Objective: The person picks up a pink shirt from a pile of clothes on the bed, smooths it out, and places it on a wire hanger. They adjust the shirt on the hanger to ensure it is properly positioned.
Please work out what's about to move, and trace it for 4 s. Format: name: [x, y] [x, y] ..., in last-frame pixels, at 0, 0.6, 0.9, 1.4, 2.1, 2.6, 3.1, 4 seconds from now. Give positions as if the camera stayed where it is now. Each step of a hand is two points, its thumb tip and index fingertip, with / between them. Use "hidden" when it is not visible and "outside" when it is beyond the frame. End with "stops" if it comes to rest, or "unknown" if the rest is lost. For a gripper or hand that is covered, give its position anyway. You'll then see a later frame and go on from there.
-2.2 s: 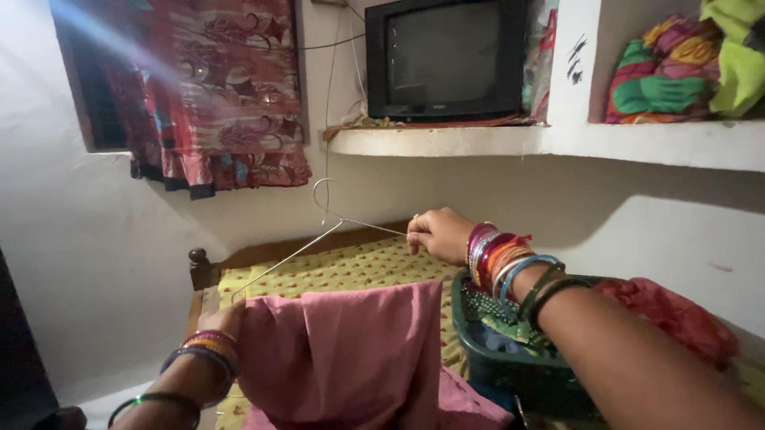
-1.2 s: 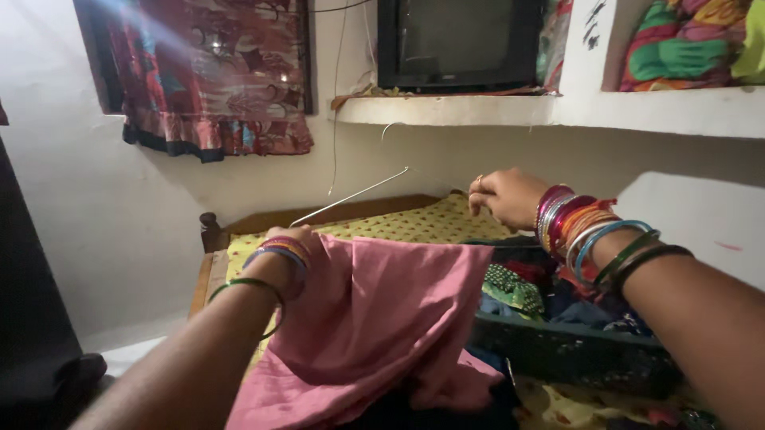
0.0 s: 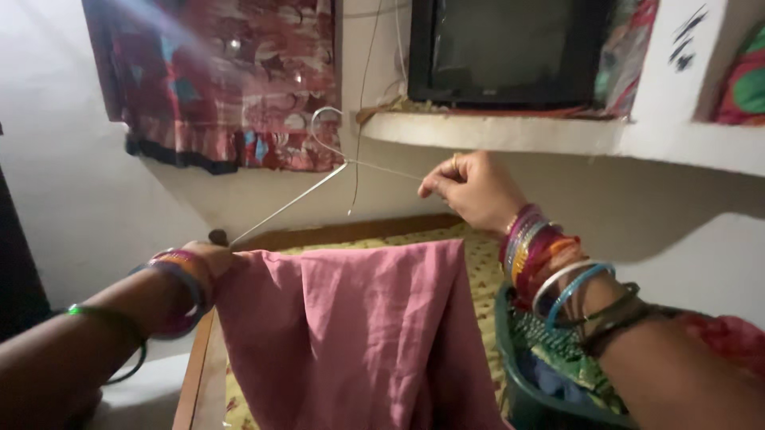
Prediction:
pink shirt: [353, 334] [342, 344] [347, 342] [380, 363] [377, 374] [385, 377] [396, 377] [362, 366]
silver wire hanger: [347, 162] [336, 190] [343, 197] [388, 202] [371, 207] [386, 207] [395, 208] [345, 193]
left hand: [236, 262]/[234, 267] [233, 267]/[242, 283] [255, 268]/[264, 284] [314, 272]/[324, 284] [333, 252]/[337, 263] [308, 263]/[309, 270] [324, 219]/[303, 213] [366, 191]/[365, 203]
right hand: [428, 181]/[426, 192] [407, 205]/[406, 211] [408, 211]/[408, 215] [447, 225]/[446, 234] [436, 244]/[432, 254] [452, 241]/[449, 250] [459, 237]/[457, 246] [435, 292]/[472, 265]

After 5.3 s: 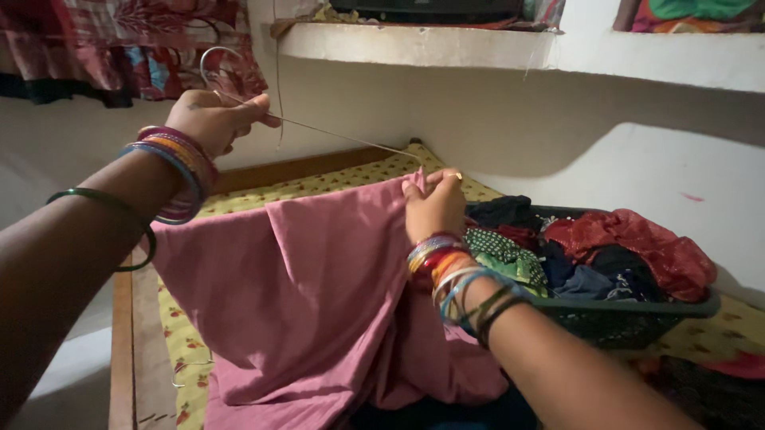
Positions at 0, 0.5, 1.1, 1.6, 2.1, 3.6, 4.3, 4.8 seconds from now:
pink shirt: [305, 299] [312, 301] [306, 306] [316, 314] [318, 311] [320, 307] [309, 310] [306, 299]
silver wire hanger: [243, 106] [282, 93] [293, 96] [291, 116] [286, 112] [289, 118] [288, 119] [268, 96]
left hand: [268, 98]/[270, 125] [307, 86]/[309, 107] [325, 93]/[321, 113] [314, 123]/[309, 140] [311, 116]/[308, 134] [324, 118]/[324, 136] [313, 124]/[306, 141] [298, 103]/[293, 125]
right hand: [405, 179]/[423, 179] [312, 198]/[323, 169] [270, 234]/[252, 219] [325, 234]/[338, 226] [322, 227]/[329, 224] [324, 195]/[323, 183] [300, 248]/[240, 228] [381, 235]/[418, 211]

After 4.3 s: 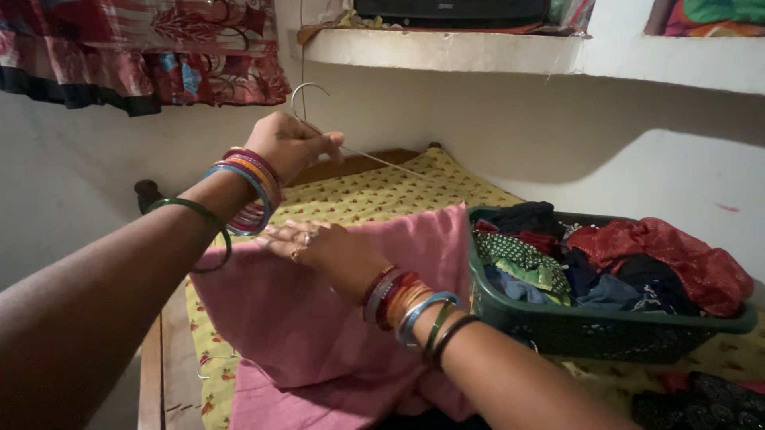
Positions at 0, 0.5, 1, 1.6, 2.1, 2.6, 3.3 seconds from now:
pink shirt: [335, 320] [331, 309] [324, 312] [323, 302] [327, 300] [329, 279] [297, 229]
silver wire hanger: [318, 134] [300, 113] [284, 125] [272, 112] [266, 104] [230, 57] [106, 57]
left hand: [341, 139]/[334, 155] [327, 119]/[323, 139] [311, 129]/[305, 150] [300, 112]/[297, 135] [293, 102]/[290, 123] [264, 53]/[265, 75] [154, 43]/[164, 63]
right hand: [327, 258]/[271, 239] [404, 247]/[441, 223] [400, 248]/[402, 240] [385, 254]/[400, 242] [385, 298]/[391, 284] [375, 324]/[388, 304] [407, 224]/[402, 192]

